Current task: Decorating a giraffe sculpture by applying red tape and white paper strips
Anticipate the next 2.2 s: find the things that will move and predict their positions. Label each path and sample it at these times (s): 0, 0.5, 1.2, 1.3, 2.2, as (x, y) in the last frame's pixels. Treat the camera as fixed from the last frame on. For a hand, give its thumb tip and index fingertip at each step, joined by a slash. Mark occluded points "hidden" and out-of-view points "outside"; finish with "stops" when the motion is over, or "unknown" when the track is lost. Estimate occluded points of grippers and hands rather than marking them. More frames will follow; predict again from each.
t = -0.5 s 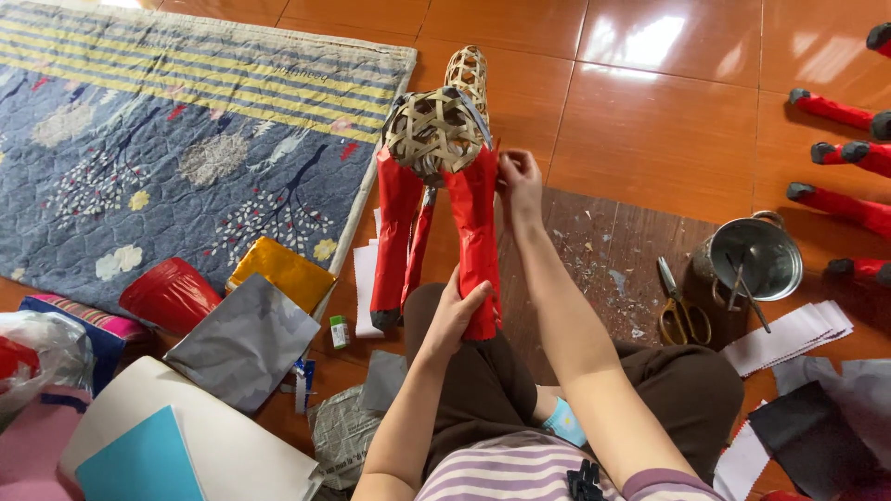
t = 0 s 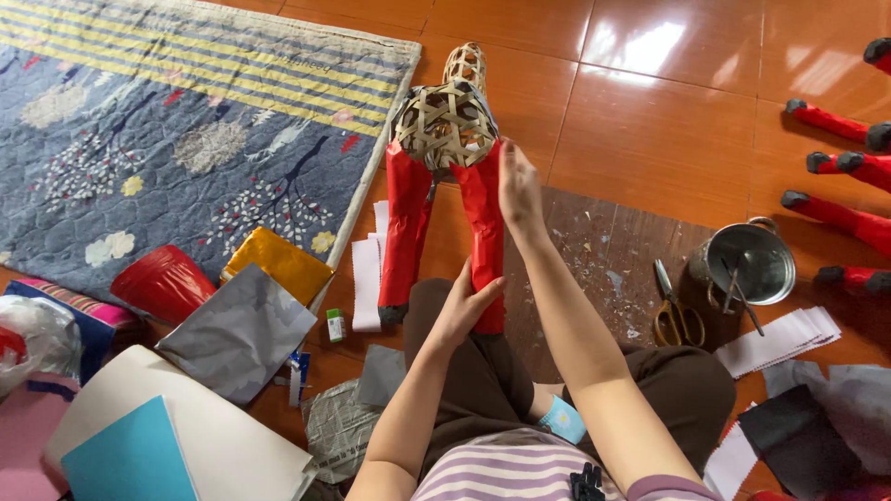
woven bamboo giraffe sculpture with red legs: (443, 156) (440, 152) (444, 149) (449, 150) (599, 140)
left hand: (505, 277)/(491, 249) (450, 190)/(444, 161) (445, 181)/(434, 160) (432, 213)/(413, 184) (526, 260)/(507, 199)
right hand: (510, 136)/(499, 138) (469, 152)/(511, 116) (532, 171)/(506, 170) (530, 201)/(501, 199) (580, 289)/(593, 248)

